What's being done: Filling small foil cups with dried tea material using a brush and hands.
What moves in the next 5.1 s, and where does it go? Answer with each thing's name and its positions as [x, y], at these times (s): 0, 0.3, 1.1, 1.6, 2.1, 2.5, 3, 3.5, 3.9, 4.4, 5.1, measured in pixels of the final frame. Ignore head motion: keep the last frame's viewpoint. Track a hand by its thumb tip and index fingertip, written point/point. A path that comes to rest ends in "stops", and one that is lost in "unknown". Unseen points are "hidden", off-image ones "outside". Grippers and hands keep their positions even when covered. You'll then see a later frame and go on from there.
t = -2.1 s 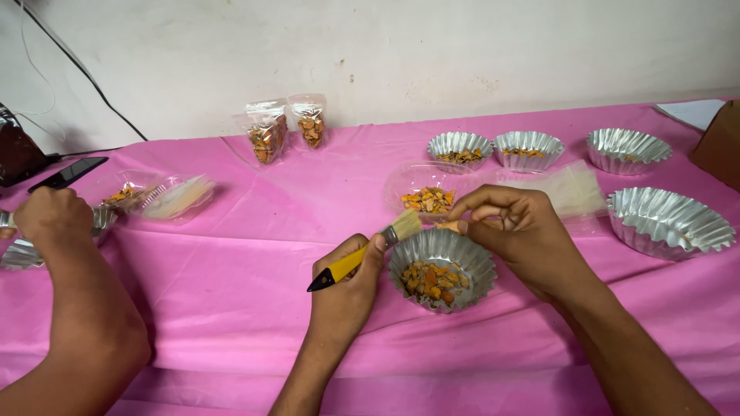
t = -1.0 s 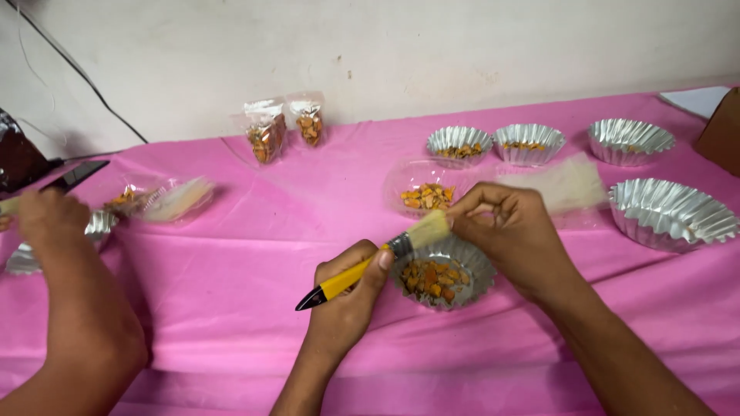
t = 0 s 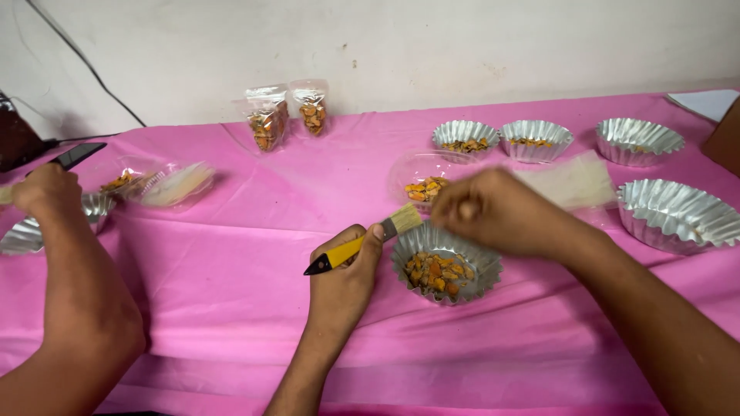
yellow-handled paintbrush: [363, 242] [364, 245] [375, 261] [382, 263] [382, 255] [374, 252] [371, 252] [354, 240] [359, 246] [359, 248] [366, 255]
dried orange tea piece: hidden [435, 272] [449, 225] [451, 225] [452, 226] [461, 220] [457, 216] [446, 179] hidden hidden hidden
left hand: [378, 233]/[374, 269] [378, 234]/[375, 272] [393, 249]/[374, 288] [402, 255]/[380, 290] [395, 244]/[379, 279] [391, 240]/[372, 279] [389, 244]/[375, 280] [369, 229]/[370, 263] [373, 230]/[357, 272] [375, 231]/[360, 275] [384, 241]/[366, 283]
right hand: [455, 229]/[430, 224] [437, 273]/[433, 267] [450, 231]/[451, 229] [456, 232]/[445, 223] [458, 234]/[443, 226] [467, 225]/[455, 213] [463, 210]/[465, 208] [450, 174]/[449, 174] [469, 183]/[454, 177] [446, 275]/[437, 281] [439, 243]/[434, 238]

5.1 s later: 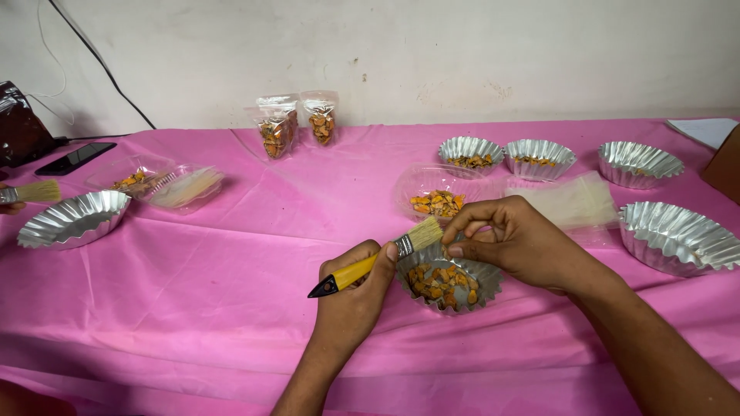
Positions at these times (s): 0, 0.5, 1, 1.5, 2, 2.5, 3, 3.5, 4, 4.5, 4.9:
yellow-handled paintbrush: [376, 260] [380, 264] [392, 270] [371, 256] [370, 254] [352, 244] [362, 250] [360, 253] [355, 252] [360, 256] [375, 262]
dried orange tea piece: [446, 248] [461, 240] [466, 237] [465, 219] [464, 203] hidden hidden hidden hidden hidden hidden
dried orange tea piece: hidden hidden hidden hidden hidden hidden hidden hidden hidden [439, 257] [454, 245]
left hand: [394, 247]/[376, 288] [396, 250]/[379, 289] [405, 255]/[390, 289] [378, 243]/[378, 268] [378, 242]/[375, 263] [364, 230]/[371, 261] [373, 236]/[377, 271] [371, 237]/[364, 276] [366, 236]/[362, 279] [373, 240]/[369, 280] [391, 247]/[373, 288]
right hand: [447, 251]/[442, 247] [459, 240]/[467, 235] [463, 246]/[468, 239] [464, 271]/[449, 218] [469, 218]/[458, 206] [458, 268]/[437, 268] [452, 285]/[450, 298] [450, 275]/[440, 280] [429, 279]/[432, 290] [437, 257]/[444, 257] [455, 246]/[453, 246]

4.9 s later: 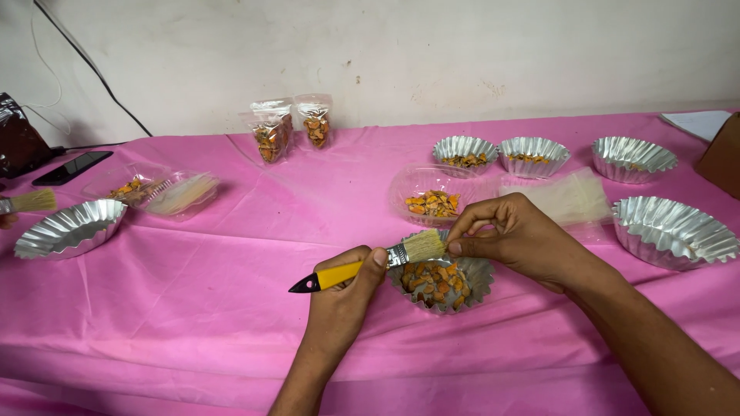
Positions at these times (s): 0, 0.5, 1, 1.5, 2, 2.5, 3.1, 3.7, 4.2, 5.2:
yellow-handled paintbrush: [367, 266] [368, 267] [389, 272] [391, 269] [374, 262] [370, 264] [369, 256] [361, 247] [356, 251] [381, 275]
dried orange tea piece: [446, 246] [448, 244] [457, 236] [447, 236] [454, 233] [450, 234] [443, 239] [452, 196] hidden hidden
left hand: [382, 251]/[366, 292] [386, 252]/[371, 293] [402, 258]/[390, 289] [402, 255]/[391, 287] [390, 248]/[371, 286] [386, 250]/[367, 290] [385, 242]/[368, 281] [376, 238]/[377, 272] [370, 235]/[360, 277] [402, 260]/[379, 299]
right hand: [448, 247]/[446, 247] [448, 245]/[447, 245] [457, 240]/[454, 240] [457, 235]/[452, 237] [455, 230]/[463, 217] [451, 237]/[450, 231] [451, 235]/[450, 233] [460, 196]/[457, 192] [441, 237]/[431, 239] [440, 229]/[438, 234]

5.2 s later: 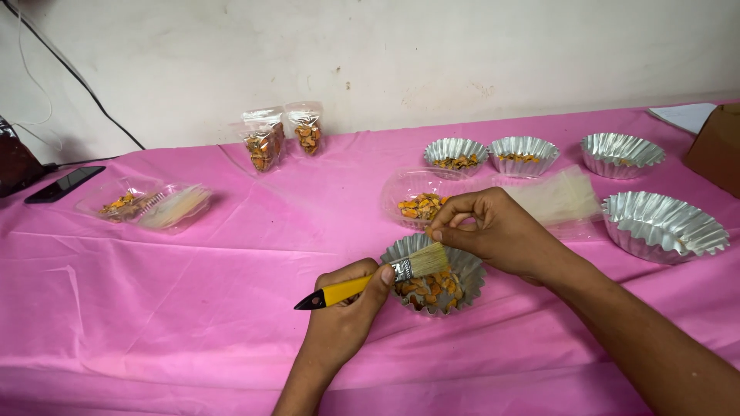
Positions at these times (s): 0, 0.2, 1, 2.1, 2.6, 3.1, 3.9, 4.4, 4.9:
yellow-handled paintbrush: [371, 282] [370, 282] [366, 268] [370, 276] [353, 262] [364, 260] [331, 259] [338, 263] [355, 272]
dried orange tea piece: [430, 233] [430, 236] [441, 244] [443, 236] [432, 239] [425, 222] hidden hidden hidden
dried orange tea piece: hidden hidden hidden hidden hidden hidden hidden [407, 269] [439, 236]
left hand: [391, 267]/[370, 306] [388, 268]/[373, 306] [377, 254]/[364, 292] [385, 265]/[371, 301] [369, 253]/[360, 290] [372, 250]/[367, 283] [342, 241]/[347, 280] [349, 246]/[349, 287] [369, 259]/[352, 300]
right hand: [429, 233]/[427, 238] [435, 236]/[426, 238] [436, 248]/[436, 247] [441, 235]/[438, 234] [438, 233]/[438, 232] [432, 220]/[433, 219] [409, 269]/[412, 279] [410, 256]/[416, 261] [435, 239]/[435, 227]

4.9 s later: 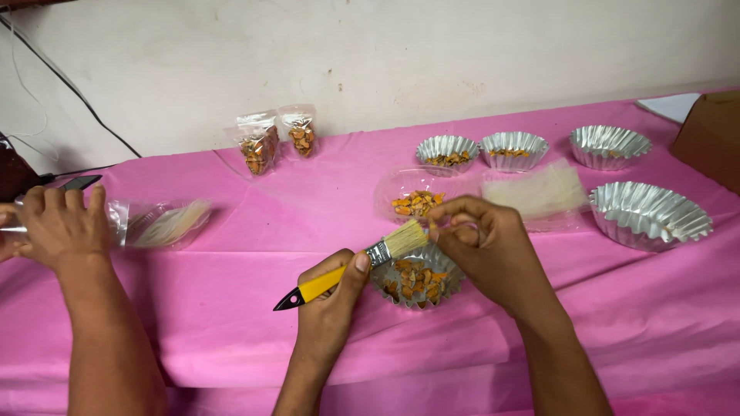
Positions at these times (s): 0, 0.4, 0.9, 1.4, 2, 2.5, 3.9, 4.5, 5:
yellow-handled paintbrush: [351, 269] [353, 272] [358, 277] [355, 272] [338, 260] [357, 271] [334, 261] stops
dried orange tea piece: [432, 232] [429, 254] [434, 244] [431, 239] [427, 242] [443, 236] hidden hidden hidden
left hand: [364, 256]/[349, 297] [368, 258]/[350, 298] [373, 264]/[354, 304] [366, 259]/[355, 296] [354, 248]/[355, 286] [370, 255]/[366, 295] [341, 245]/[351, 283] [338, 249]/[350, 287] [341, 251]/[344, 290]
right hand: [429, 236]/[428, 224] [436, 246]/[436, 246] [436, 243]/[434, 243] [435, 239]/[437, 238] [437, 243]/[436, 236] [453, 234]/[459, 229] [409, 259]/[426, 267] [407, 234]/[409, 236] [413, 222]/[410, 219]

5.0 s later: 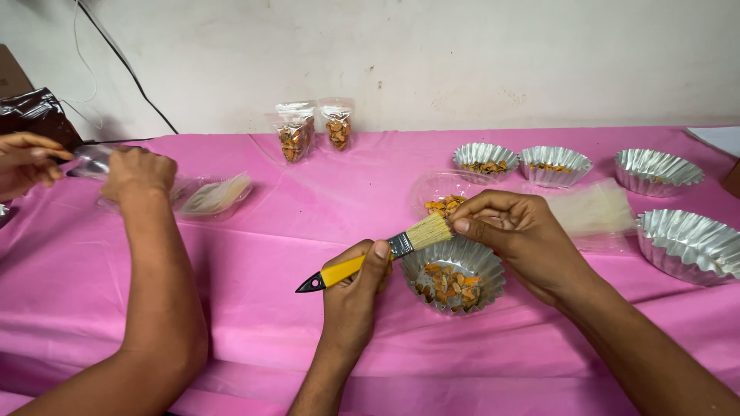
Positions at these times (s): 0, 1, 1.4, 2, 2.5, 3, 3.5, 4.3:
yellow-handled paintbrush: [373, 257] [372, 245] [378, 248] [364, 247] [365, 251] [379, 257] [392, 264] [386, 248]
dried orange tea piece: [451, 223] [460, 223] [464, 183] hidden hidden hidden hidden hidden
dried orange tea piece: hidden hidden hidden hidden [430, 272] [451, 242] [466, 231] [463, 226]
left hand: [384, 243]/[381, 282] [385, 237]/[387, 270] [389, 236]/[389, 271] [371, 232]/[372, 272] [375, 236]/[375, 274] [391, 242]/[380, 282] [408, 250]/[390, 287] [385, 238]/[391, 257]
right hand: [456, 223]/[453, 220] [474, 223]/[475, 214] [475, 186]/[471, 179] [437, 264]/[440, 266] [436, 266]/[435, 270] [452, 243]/[448, 244] [463, 233]/[461, 241] [452, 233]/[455, 235]

